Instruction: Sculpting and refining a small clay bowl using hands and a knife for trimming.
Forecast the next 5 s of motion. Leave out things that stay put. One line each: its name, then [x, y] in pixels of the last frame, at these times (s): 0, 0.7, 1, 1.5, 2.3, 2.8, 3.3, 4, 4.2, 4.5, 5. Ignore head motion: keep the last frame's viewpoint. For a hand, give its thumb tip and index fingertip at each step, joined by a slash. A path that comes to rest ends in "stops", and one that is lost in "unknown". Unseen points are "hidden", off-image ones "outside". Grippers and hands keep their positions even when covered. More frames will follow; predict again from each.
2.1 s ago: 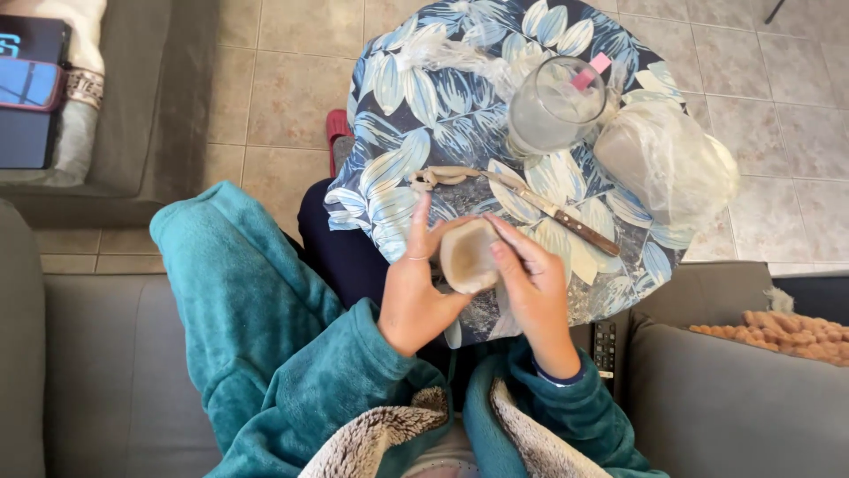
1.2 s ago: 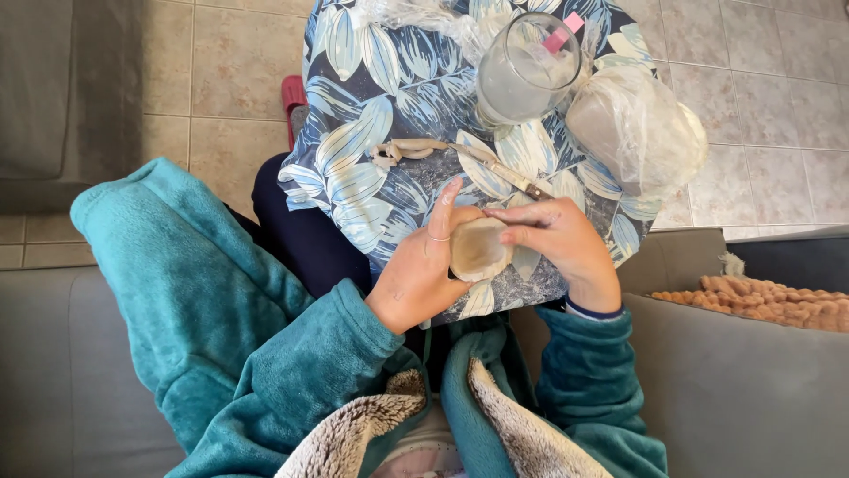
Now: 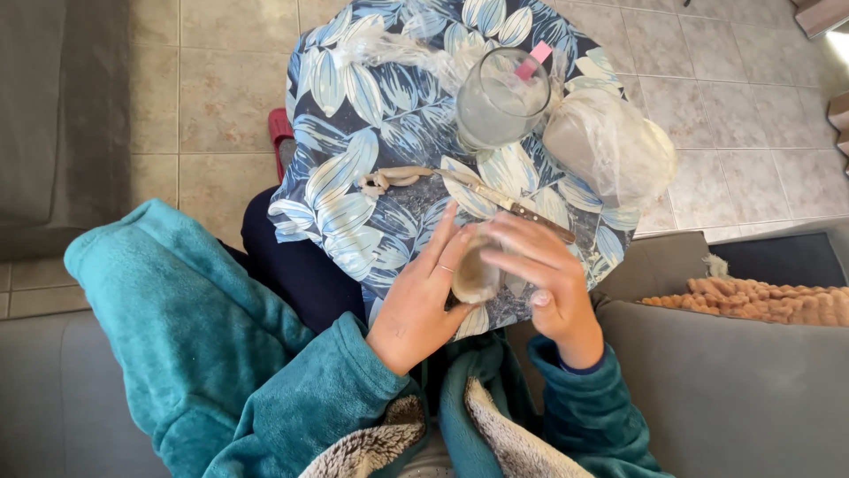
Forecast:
small clay bowl: [475, 267] [473, 254] [473, 256] [472, 255] [460, 255] [451, 277] [451, 262] [459, 258] [449, 250] [440, 249] [443, 253]
left hand: [475, 298]/[456, 217] [480, 296]/[458, 276] [480, 295]/[457, 278] [479, 293]/[459, 274] [479, 296]/[447, 217] [438, 255]/[441, 243] [433, 244]/[440, 226] [447, 258]/[428, 224] [453, 244]/[422, 181] [434, 233]/[405, 170] [432, 241]/[401, 176]
right hand: [538, 291]/[484, 252] [547, 233]/[483, 233] [484, 233]/[498, 236] [492, 252]/[513, 271] [467, 244]/[483, 239] [465, 262]/[491, 274] [455, 239]/[457, 228] [463, 240]/[458, 217] [470, 239]/[465, 196] [443, 259]/[430, 213] [451, 257]/[443, 214]

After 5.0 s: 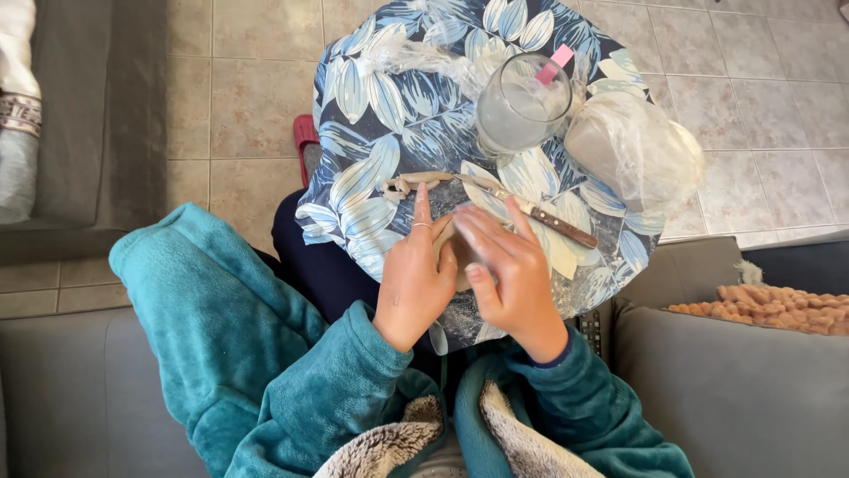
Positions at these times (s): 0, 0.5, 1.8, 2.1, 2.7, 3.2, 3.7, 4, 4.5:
small clay bowl: [460, 259] [462, 276] [456, 279] [463, 259] [457, 263] [455, 262] [458, 256] [466, 264] [466, 264]
wooden-handled knife: [531, 210] [531, 210] [531, 210] [531, 210] [531, 210] [526, 213] [544, 216] [534, 239] [519, 239]
left hand: [450, 247]/[419, 184] [450, 257]/[418, 197] [454, 259]/[422, 190] [471, 286]/[412, 196] [477, 278]/[421, 210] [463, 257]/[430, 192] [457, 236]/[453, 191] [479, 236]/[485, 206] [464, 224]/[467, 210]
right hand: [469, 262]/[460, 220] [472, 274]/[464, 235] [467, 284]/[447, 252] [524, 251]/[495, 219] [473, 256]/[445, 217] [537, 237]/[543, 205] [561, 245]/[560, 227] [536, 254]/[540, 241] [522, 251]/[522, 239]

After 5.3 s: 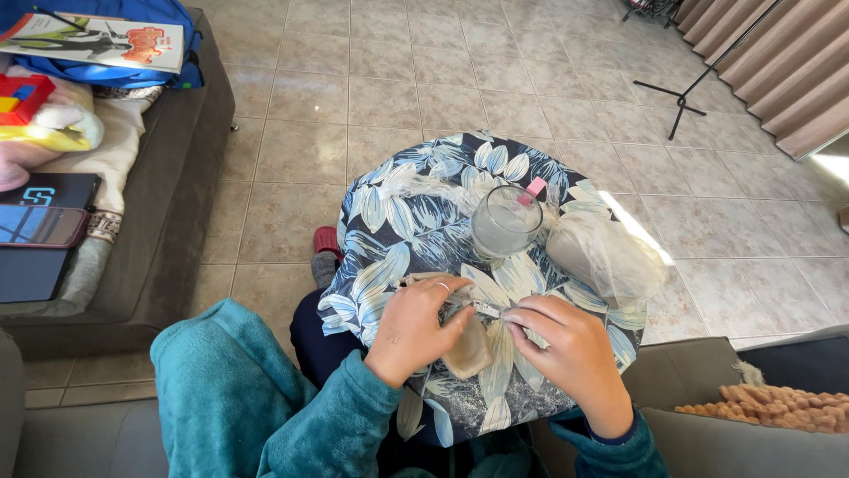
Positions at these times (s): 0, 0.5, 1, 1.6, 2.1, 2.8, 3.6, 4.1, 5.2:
small clay bowl: [467, 347] [467, 347] [467, 347] [461, 330] [463, 331] [462, 330] [461, 329] [466, 334] [466, 338]
wooden-handled knife: [501, 313] [498, 313] [512, 308] [497, 302] [492, 297] [486, 295] [488, 293] [492, 297] [495, 301]
left hand: [470, 311]/[467, 282] [460, 297]/[455, 274] [430, 296]/[433, 266] [424, 310]/[444, 289] [436, 318]/[447, 288] [437, 322]/[447, 289] [417, 307]/[435, 278] [422, 318]/[442, 287] [442, 321]/[453, 305]
right hand: [511, 326]/[508, 317] [509, 325]/[507, 316] [530, 311]/[513, 299] [506, 308]/[483, 292] [505, 298]/[479, 287] [506, 294]/[475, 284] [492, 300]/[480, 282] [496, 302]/[484, 286] [504, 304]/[491, 288]

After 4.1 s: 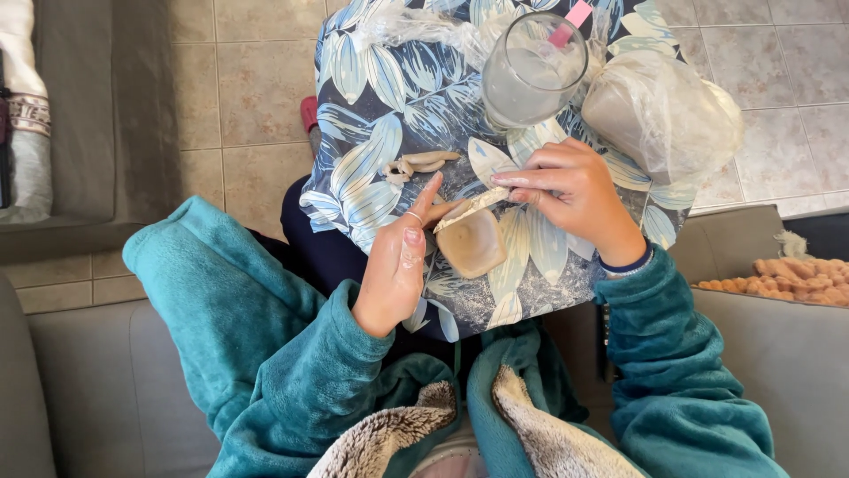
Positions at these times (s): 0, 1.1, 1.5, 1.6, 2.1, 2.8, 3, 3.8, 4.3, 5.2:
small clay bowl: [471, 242] [471, 246] [475, 245] [475, 245] [478, 242] [472, 260] stops
wooden-handled knife: [504, 193] [505, 199] [512, 199] [512, 200] [522, 194] [518, 175] [518, 189] [526, 196] [520, 184] [521, 191]
left hand: [414, 227]/[443, 183] [440, 229]/[456, 205] [451, 231]/[454, 203] [454, 233]/[455, 203] [451, 231]/[454, 204] [454, 245]/[454, 211] [456, 235]/[454, 199] [467, 189]/[460, 182] [460, 181]/[461, 170] [470, 183]/[461, 180]
right hand: [510, 198]/[495, 180] [519, 200]/[504, 182] [524, 198]/[510, 183] [525, 197]/[511, 183] [532, 194]/[522, 178] [526, 181]/[519, 161] [520, 196]/[516, 176] stops

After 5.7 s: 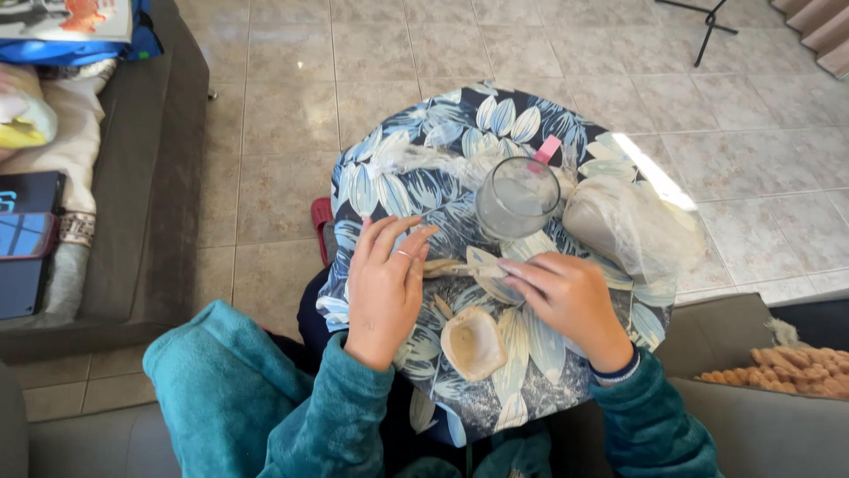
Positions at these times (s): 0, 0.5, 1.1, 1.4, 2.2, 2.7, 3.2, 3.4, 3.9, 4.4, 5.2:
small clay bowl: [472, 343] [472, 343] [457, 370] [453, 369] [469, 348] [452, 334] [457, 353] [447, 359] [455, 364] [484, 401] [466, 351]
wooden-handled knife: [505, 272] [506, 262] [513, 290] stops
left hand: [423, 249]/[429, 232] [444, 270]/[441, 260] [478, 383]/[444, 281] [472, 380]/[440, 277] [477, 394]/[461, 287] [420, 299]/[448, 296] [421, 309]/[442, 317] [420, 337]/[441, 332] [445, 361]/[451, 350] [499, 411]/[496, 386] [442, 321]/[470, 327]
right hand: [508, 283]/[503, 265] [519, 269]/[513, 253] [465, 371]/[454, 332] [466, 377]/[446, 340] [495, 344]/[495, 319] [496, 357]/[501, 307] [496, 459]/[455, 401] [541, 357]/[498, 351] [474, 372]/[467, 366] [526, 340]/[512, 368] [460, 380]/[478, 379]

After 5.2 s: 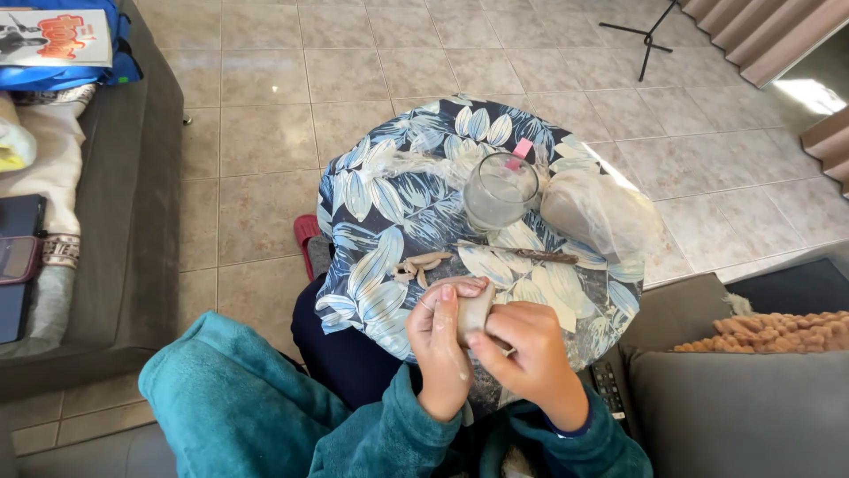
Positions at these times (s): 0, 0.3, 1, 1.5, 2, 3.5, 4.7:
small clay bowl: [472, 313] [475, 316] [474, 318] [496, 341] [485, 331] [478, 327] [444, 322]
left hand: [447, 289]/[473, 294] [459, 302]/[472, 295] [443, 295]/[466, 275] [493, 321]/[496, 316] [464, 303]/[484, 311] [452, 310]/[468, 314] [411, 292]/[439, 279]
right hand: [468, 341]/[484, 340] [484, 311]/[478, 323] [480, 339]/[505, 335] [521, 319]/[501, 330] [499, 341]/[500, 268] [470, 353]/[461, 290] [480, 349]/[437, 282]

